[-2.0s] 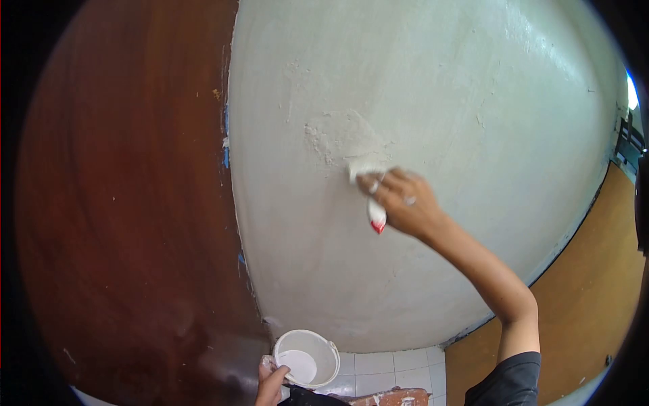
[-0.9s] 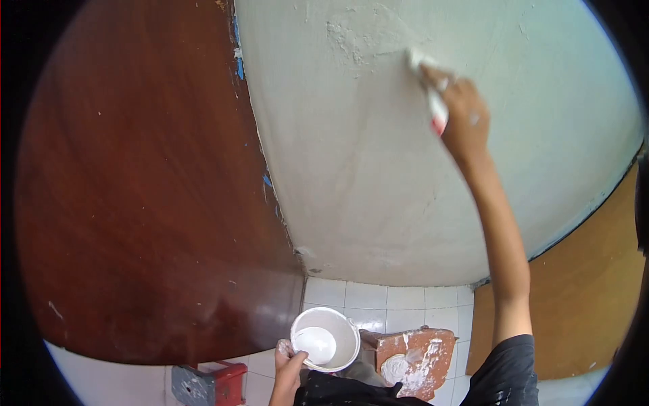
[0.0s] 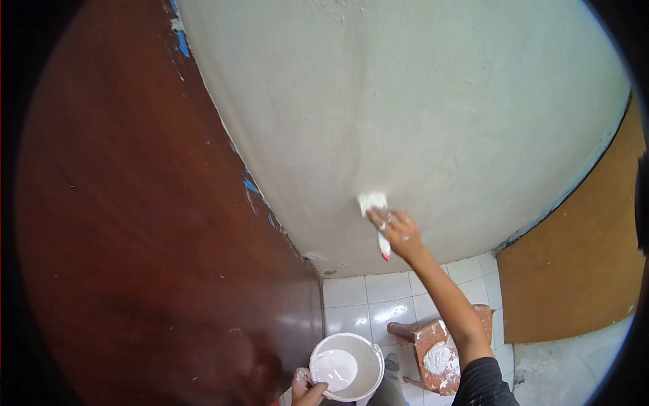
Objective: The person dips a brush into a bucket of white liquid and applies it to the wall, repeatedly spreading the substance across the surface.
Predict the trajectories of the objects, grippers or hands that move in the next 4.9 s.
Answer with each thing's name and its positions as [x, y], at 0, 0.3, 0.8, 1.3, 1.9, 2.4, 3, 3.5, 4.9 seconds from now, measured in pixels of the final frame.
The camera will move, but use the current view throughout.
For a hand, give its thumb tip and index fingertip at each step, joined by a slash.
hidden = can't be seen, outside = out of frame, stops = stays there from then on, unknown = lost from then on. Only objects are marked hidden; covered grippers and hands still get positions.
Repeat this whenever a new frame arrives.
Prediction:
white paintbrush with red tip: [378, 223] [390, 203] [366, 256] [421, 193] [399, 210] [367, 257] [323, 245] [293, 154] [324, 235]
left hand: [323, 384]/[323, 372] [327, 384]/[323, 376] [332, 384]/[326, 372] [332, 382]/[325, 374] [337, 379]/[330, 362] [332, 386]/[322, 370] [327, 383]/[320, 367] [323, 383]/[319, 369] [330, 385]/[322, 372]
right hand: [384, 220]/[371, 209] [395, 206]/[384, 190] [370, 254]/[360, 246] [419, 198]/[412, 184] [400, 214]/[392, 200] [371, 259]/[362, 248] [328, 244]/[315, 234] [303, 159]/[277, 139] [326, 238]/[314, 227]

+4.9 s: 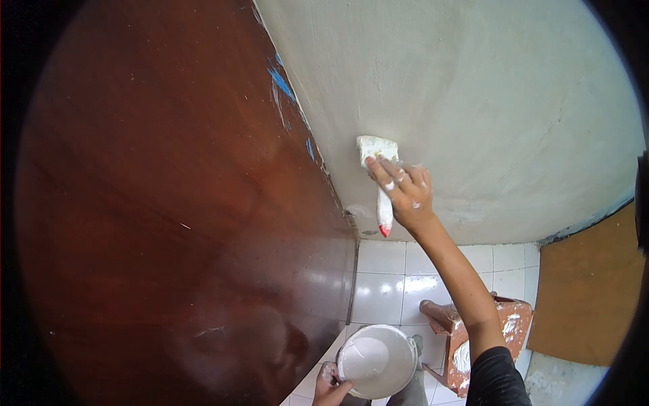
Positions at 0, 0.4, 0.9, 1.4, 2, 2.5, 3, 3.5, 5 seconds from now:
white paintbrush with red tip: [381, 181] [383, 220] [522, 309] [561, 320] [605, 300] [586, 281] [585, 248] [582, 254] [619, 122]
small paint bucket: [376, 361] [376, 364] [424, 361] [545, 326] [588, 311] [557, 293] [549, 251] [536, 234] [505, 267]
left hand: [350, 382]/[344, 365] [350, 384]/[345, 369] [383, 399]/[364, 389] [512, 386]/[490, 378] [567, 362]/[556, 356] [541, 328]/[528, 318] [529, 275]/[520, 258] [515, 262]/[503, 245] [483, 294]/[466, 283]
right hand: [383, 185]/[369, 166] [390, 228]/[381, 210] [522, 312]/[519, 286] [555, 332]/[554, 310] [603, 302]/[601, 292] [581, 287]/[586, 276] [579, 247]/[584, 232] [586, 247]/[582, 252] [623, 116]/[615, 112]

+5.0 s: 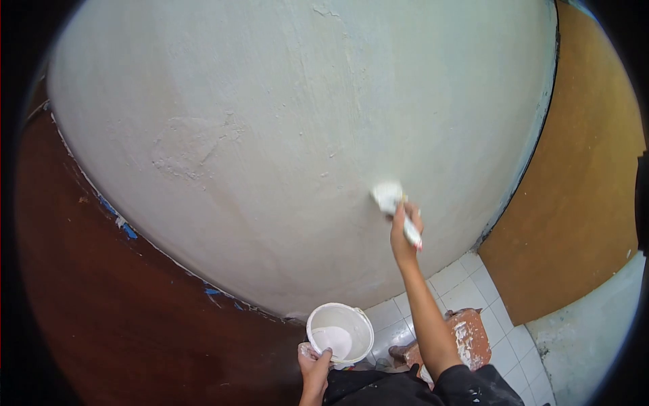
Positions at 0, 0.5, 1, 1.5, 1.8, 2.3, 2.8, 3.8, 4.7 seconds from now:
white paintbrush with red tip: [399, 211] [394, 107] [389, 205] [380, 235] [389, 216] [387, 261] [401, 217] [388, 280] [401, 248]
small paint bucket: [340, 333] [341, 337] [335, 344] [332, 344] [331, 345] [330, 346] [336, 343] [336, 343] [329, 334]
left hand: [330, 348]/[318, 346] [331, 353]/[320, 348] [325, 359]/[315, 355] [322, 359]/[312, 355] [320, 360]/[310, 355] [319, 361]/[309, 357] [323, 358]/[313, 354] [321, 358]/[316, 352] [315, 350]/[306, 343]
right hand: [400, 206]/[396, 203] [392, 102]/[386, 101] [387, 195]/[383, 196] [379, 231]/[379, 227] [385, 212]/[386, 208] [388, 256]/[394, 248] [401, 217]/[407, 205] [388, 276]/[395, 272] [404, 239]/[409, 233]

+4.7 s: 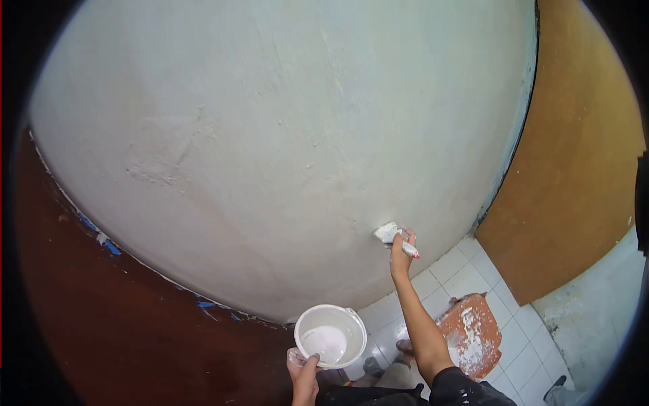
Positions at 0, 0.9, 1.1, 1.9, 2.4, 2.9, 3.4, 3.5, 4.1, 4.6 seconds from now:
white paintbrush with red tip: [396, 240] [402, 138] [388, 19] outside [397, 154] [394, 187] [410, 130] [403, 170] [408, 193] [400, 247]
small paint bucket: [331, 337] [345, 350] [347, 347] [357, 352] [353, 352] stops
left hand: [318, 355]/[308, 349] [334, 369]/[323, 364] [335, 367]/[324, 361] [347, 372]/[336, 368] [343, 371]/[331, 367] [345, 374]/[334, 369] [343, 368]/[332, 364] [343, 368]/[332, 365] [338, 368]/[329, 366] [337, 368]/[332, 363]
right hand: [398, 230]/[403, 222] [399, 126]/[396, 123] [383, 12]/[377, 15] outside [401, 145]/[382, 134] [401, 184]/[383, 176] [410, 139]/[398, 121] [407, 174]/[393, 161] [411, 198]/[400, 188] [403, 247]/[394, 241]

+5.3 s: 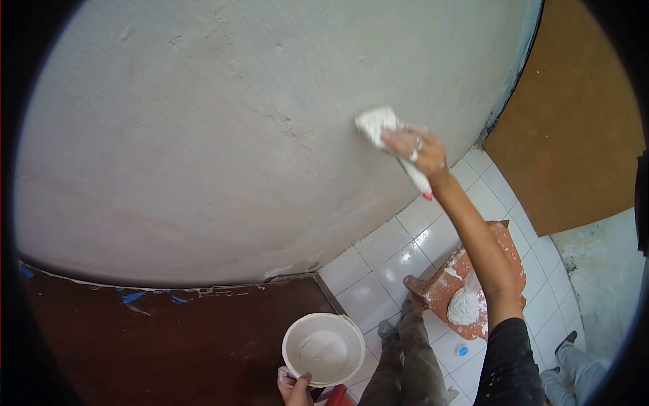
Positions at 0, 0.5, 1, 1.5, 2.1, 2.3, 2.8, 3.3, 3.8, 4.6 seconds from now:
white paintbrush with red tip: [394, 146] [389, 196] [381, 198] [342, 51] hidden hidden hidden hidden hidden hidden
small paint bucket: [323, 349] [328, 350] [332, 351] [321, 359] [299, 364] [302, 364] [311, 353] [303, 333] [284, 329] [303, 333]
left hand: [308, 375]/[301, 368] [314, 376]/[306, 368] [318, 378]/[311, 369] [306, 386]/[297, 378] [288, 391]/[277, 383] [289, 393]/[277, 385] [295, 378]/[281, 368] [287, 362]/[273, 348] [266, 369]/[261, 344] [286, 363]/[274, 353]
right hand: [394, 149]/[383, 138] [391, 195]/[379, 188] [383, 197]/[369, 191] [347, 67]/[301, 41] unknown

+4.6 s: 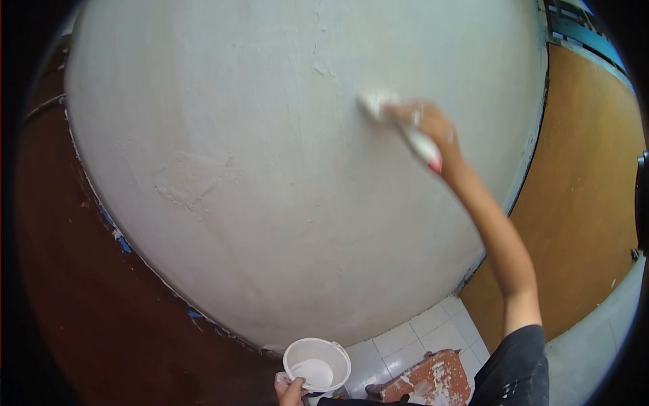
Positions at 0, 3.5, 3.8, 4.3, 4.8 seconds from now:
white paintbrush with red tip: [401, 127] [364, 69] [371, 132] [382, 194] [366, 288]
small paint bucket: [316, 364] [310, 361] [317, 372] [317, 381] [316, 386]
left hand: [302, 378]/[294, 373] [296, 379]/[290, 374] [302, 384]/[293, 379] [301, 396]/[292, 392] [302, 400]/[292, 396]
right hand: [403, 129]/[388, 115] [364, 76]/[352, 68] [374, 132]/[353, 118] [376, 196]/[365, 186] [366, 289]/[356, 283]

